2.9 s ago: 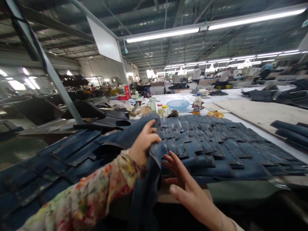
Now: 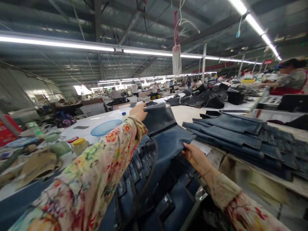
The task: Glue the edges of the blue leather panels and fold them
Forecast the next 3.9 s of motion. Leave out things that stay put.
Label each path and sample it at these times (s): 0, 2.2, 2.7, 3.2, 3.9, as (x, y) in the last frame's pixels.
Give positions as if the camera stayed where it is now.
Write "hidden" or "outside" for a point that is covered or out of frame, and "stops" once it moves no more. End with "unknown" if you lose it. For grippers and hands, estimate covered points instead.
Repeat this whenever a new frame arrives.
blue leather panel with dark strip: (164, 138) outside stops

